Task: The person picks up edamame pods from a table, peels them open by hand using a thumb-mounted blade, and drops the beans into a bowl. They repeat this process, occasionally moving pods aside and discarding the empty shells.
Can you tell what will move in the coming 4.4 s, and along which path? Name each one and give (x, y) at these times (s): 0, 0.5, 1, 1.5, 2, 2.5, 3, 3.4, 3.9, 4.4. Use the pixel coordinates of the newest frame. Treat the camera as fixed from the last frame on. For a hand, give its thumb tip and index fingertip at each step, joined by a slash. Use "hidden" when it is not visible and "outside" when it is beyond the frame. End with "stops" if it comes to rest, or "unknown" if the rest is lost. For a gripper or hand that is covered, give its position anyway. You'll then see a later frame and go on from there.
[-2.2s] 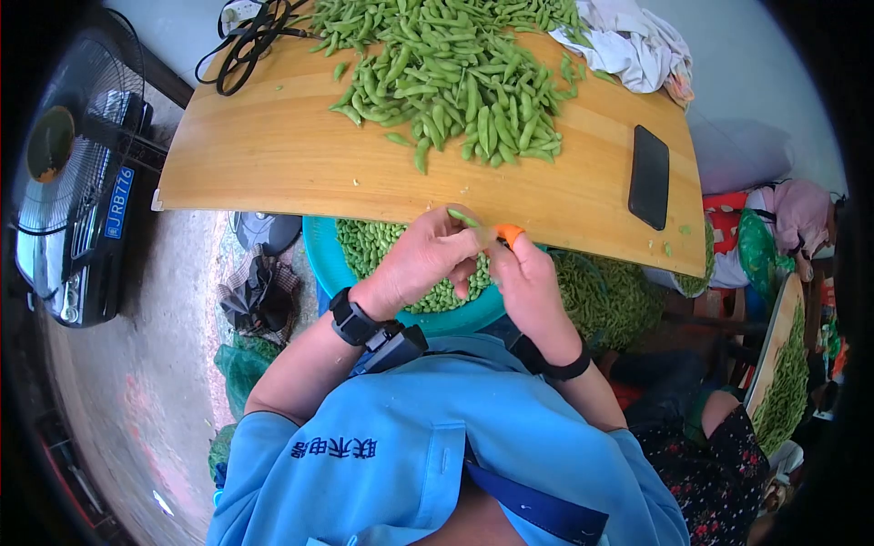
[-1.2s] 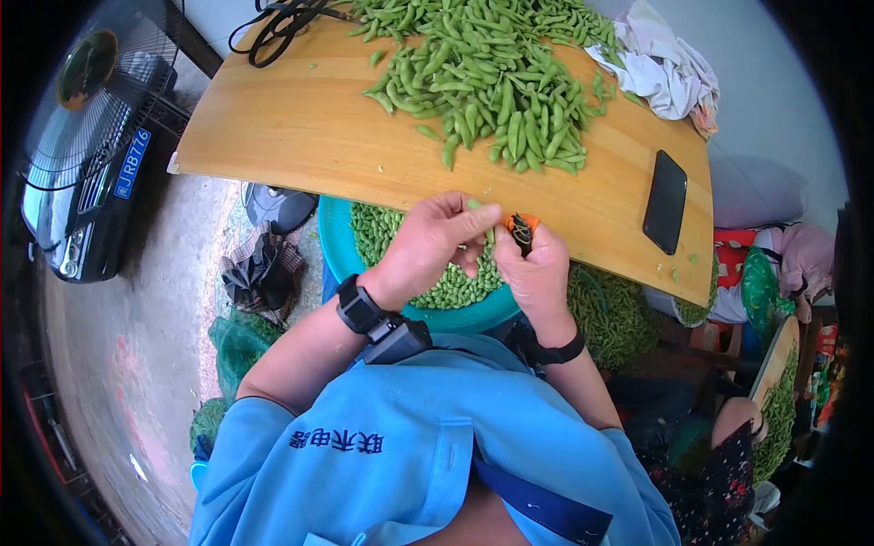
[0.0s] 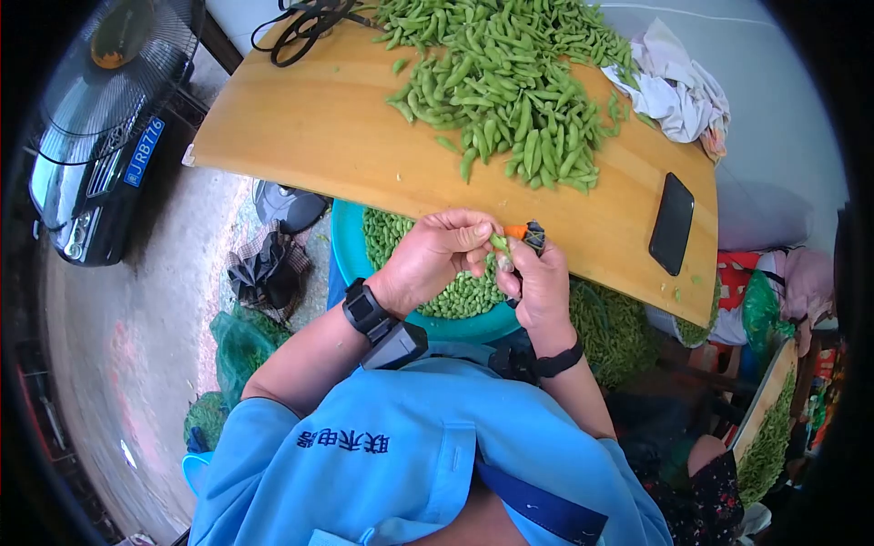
green edamame pod: (500, 244) (498, 246) (500, 256) (530, 258) hidden hidden hidden hidden hidden hidden
green edamame pod: (467, 165) (467, 165) (467, 165) (467, 165) (481, 192) (495, 220) (500, 212) (499, 215) (499, 213) (496, 222)
small black-wrapped blade: (534, 238) (536, 236) (530, 262) (567, 269) (605, 333) (517, 248) (532, 252) (517, 249) stops
left hand: (485, 223)/(495, 234) (497, 234)/(500, 235) (497, 245)/(505, 241) (482, 260)/(485, 253) (466, 166)/(453, 146) (493, 201)/(493, 214) (499, 216)/(503, 222) (500, 220)/(505, 225) (501, 218)/(499, 235) (503, 230)/(503, 239)
right hand: (509, 241)/(508, 252) (511, 238)/(507, 241) (508, 253)/(517, 243) (538, 268)/(539, 258) (601, 333)/(601, 331) (506, 244)/(519, 222) (528, 261)/(520, 235) (515, 258)/(512, 224) (512, 257)/(510, 225) (518, 255)/(512, 232)

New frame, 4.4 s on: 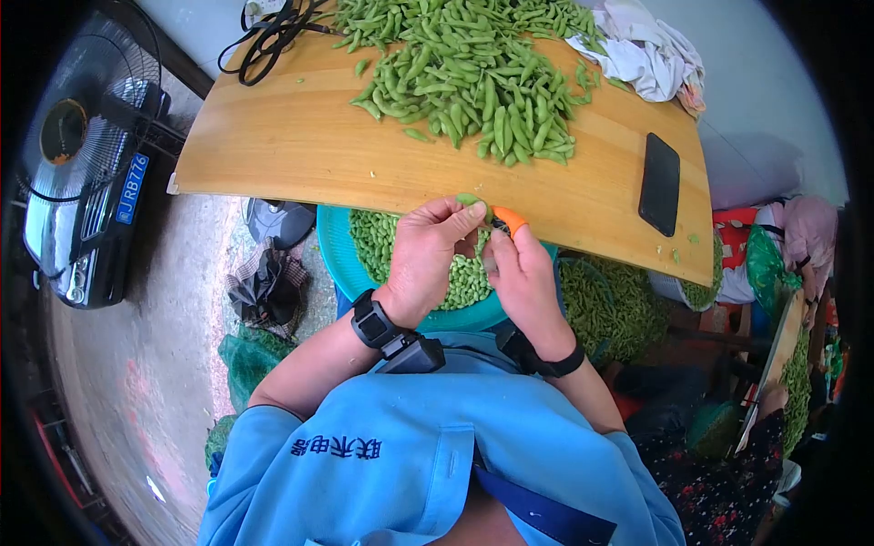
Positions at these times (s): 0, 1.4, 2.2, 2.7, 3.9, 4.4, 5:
green edamame pod: (475, 205) (477, 213) (482, 218) (480, 234) (484, 237) (485, 242) (483, 245)
small black-wrapped blade: (500, 225) (498, 230) (493, 229) (497, 255) (498, 241) (500, 247) (500, 255)
left hand: (479, 209)/(480, 218) (481, 227)/(483, 229) (476, 204)/(478, 211) (473, 206)/(477, 213) (477, 223)/(477, 229) (489, 233)/(485, 228) (479, 228)/(476, 229)
right hand: (498, 233)/(491, 211) (494, 239)/(497, 223) (486, 236)/(479, 217) (495, 244)/(478, 250) (491, 248)/(486, 238) (494, 253)/(480, 237) (496, 258)/(483, 263)

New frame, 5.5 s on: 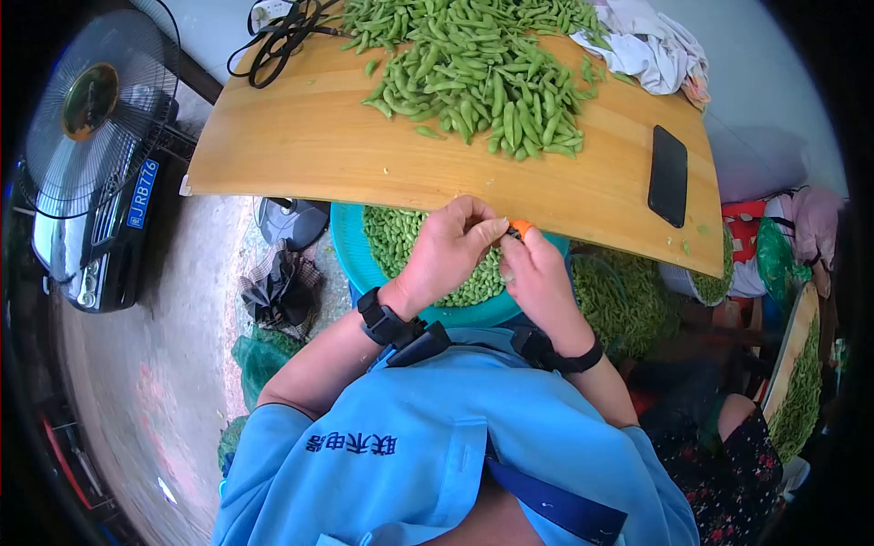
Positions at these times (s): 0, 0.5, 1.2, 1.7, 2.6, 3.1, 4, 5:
green edamame pod: (500, 236) (546, 240) hidden hidden hidden hidden hidden hidden
short green edamame pod: (427, 132) (427, 132) (470, 160) (502, 207) (498, 224) (504, 213) hidden hidden
green edamame pod: hidden hidden hidden (380, 104) (380, 104) (380, 104) (372, 95) (507, 212)
small black-wrapped blade: (513, 233) (558, 246) (597, 277) (515, 222) (518, 249) (522, 219) hidden (534, 237)
left hand: (501, 221)/(494, 225) (484, 242)/(491, 232) (459, 148)/(468, 148) (488, 196)/(495, 196) (489, 204)/(497, 210) (507, 214)/(508, 219) (379, 107)/(377, 89) (511, 211)/(519, 211)
right hand: (503, 241)/(499, 239) (552, 253)/(553, 238) (590, 282)/(581, 271) (514, 229)/(502, 205) (516, 234)/(497, 242) (521, 223)/(519, 211) (613, 300)/(615, 295) (529, 245)/(527, 214)

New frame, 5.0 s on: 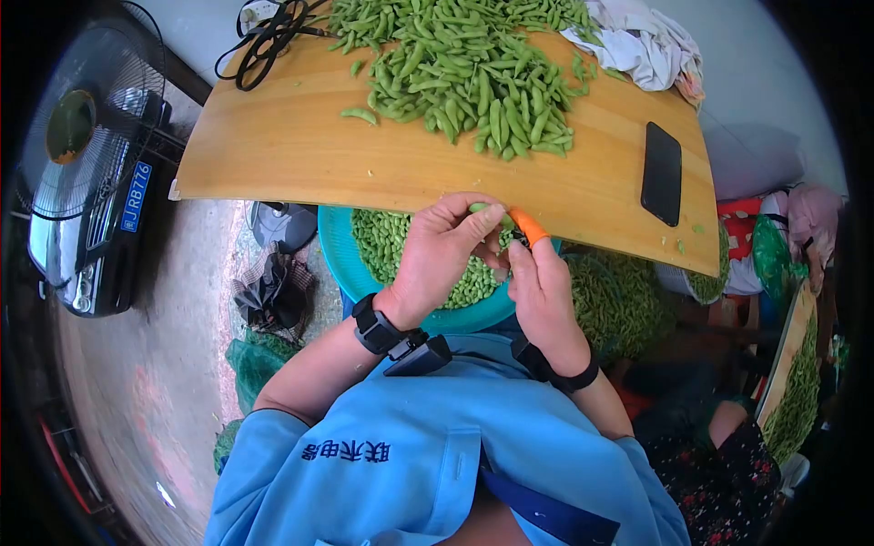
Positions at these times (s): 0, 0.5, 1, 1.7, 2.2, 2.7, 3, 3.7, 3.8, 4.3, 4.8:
green edamame pod: (492, 213) (487, 218) (484, 241) (478, 222) (483, 239) (477, 241) (574, 263) hidden hidden hidden hidden
curved green edamame pod: (359, 115) (359, 115) (359, 115) (359, 115) (359, 115) (359, 115) (359, 115) (444, 202) (457, 209) (456, 209) (468, 242)
small black-wrapped blade: (520, 239) (513, 241) (510, 263) (506, 249) (507, 238) (503, 253) (601, 274) (550, 260) (490, 235) (487, 234) (500, 272)
left hand: (496, 212)/(504, 212) (493, 219)/(500, 219) (480, 228)/(493, 237) (485, 229)/(491, 229) (483, 220)/(478, 227) (470, 240)/(488, 242) (454, 246)/(463, 230) (442, 209)/(439, 201) (458, 216)/(466, 208) (453, 210)/(465, 204) (455, 228)/(474, 233)
right hand: (516, 247)/(514, 215) (508, 251)/(500, 221) (510, 259)/(493, 269) (501, 243)/(495, 253) (497, 238)/(492, 249) (483, 253)/(487, 258) (583, 271)/(580, 270) (542, 264)/(542, 222) (488, 246)/(489, 201) (483, 239)/(469, 214) (500, 268)/(478, 275)

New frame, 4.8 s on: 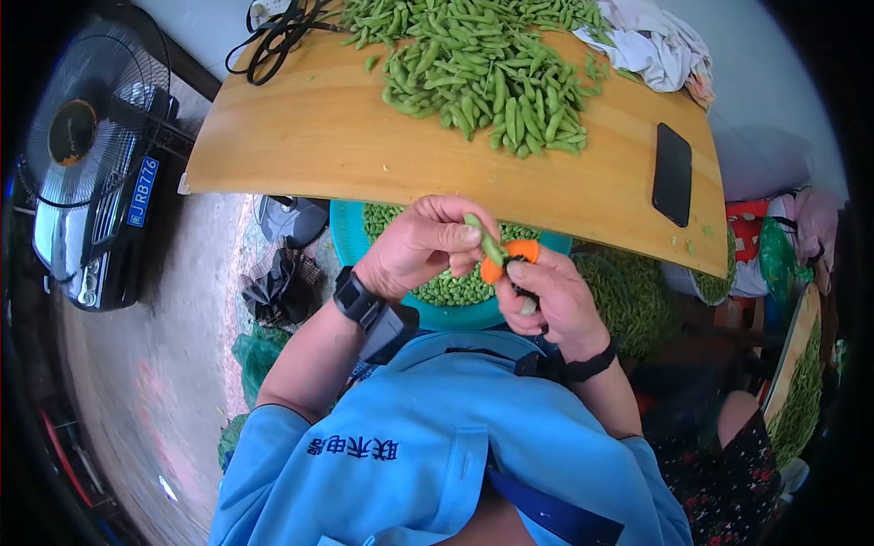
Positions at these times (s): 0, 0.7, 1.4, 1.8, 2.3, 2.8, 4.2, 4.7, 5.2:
curved green edamame pod: (486, 239) (490, 228) (473, 237) (468, 216) (467, 234) (468, 240) (469, 211) (482, 213) (493, 212)
small black-wrapped blade: (518, 269) (524, 265) (507, 233) (505, 229) (495, 246) (498, 245) (502, 223) (517, 226) (526, 211)
left hand: (474, 224)/(492, 229) (497, 235)/(496, 244) (464, 203)/(468, 222) (479, 214)/(478, 227) (474, 243)/(484, 235) (460, 208)/(472, 214) (456, 202)/(472, 205) (475, 214)/(491, 213) (482, 213)/(496, 223)
right hand: (517, 265)/(496, 271) (522, 240)/(509, 257) (483, 240)/(484, 237) (485, 237)/(485, 245) (483, 247)/(488, 239) (478, 251)/(481, 241) (479, 227)/(484, 214) (495, 221)/(498, 216) (503, 222)/(499, 225)

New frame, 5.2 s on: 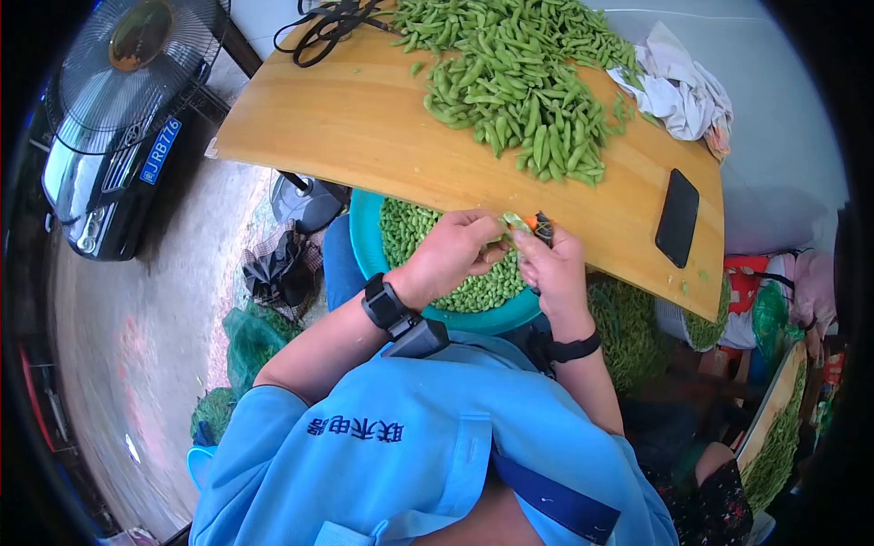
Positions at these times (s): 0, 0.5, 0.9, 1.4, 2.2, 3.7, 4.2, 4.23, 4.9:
curved green edamame pod: (512, 225) (511, 229) (588, 281) hidden hidden hidden hidden hidden hidden
green edamame pod: hidden hidden hidden (421, 112) (501, 213) (500, 230) (508, 237) (508, 236) (502, 230)
small black-wrapped blade: (542, 229) (539, 233) (619, 287) (591, 271) (535, 243) (526, 256) (542, 244) (542, 243) (542, 229)
left hand: (503, 225)/(513, 235) (501, 226)/(509, 239) (497, 250)/(504, 237) (418, 119)/(411, 106) (498, 205)/(510, 209) (517, 235)/(509, 247) (518, 227)/(515, 249) (519, 230)/(515, 249) (504, 217)/(510, 227)
right hand: (519, 236)/(516, 239) (517, 237)/(513, 237) (597, 285)/(598, 272) (612, 337)/(618, 337) (532, 247)/(520, 229) (529, 257)/(521, 257) (523, 241)/(517, 243) (524, 239)/(517, 242) (518, 229)/(519, 236)

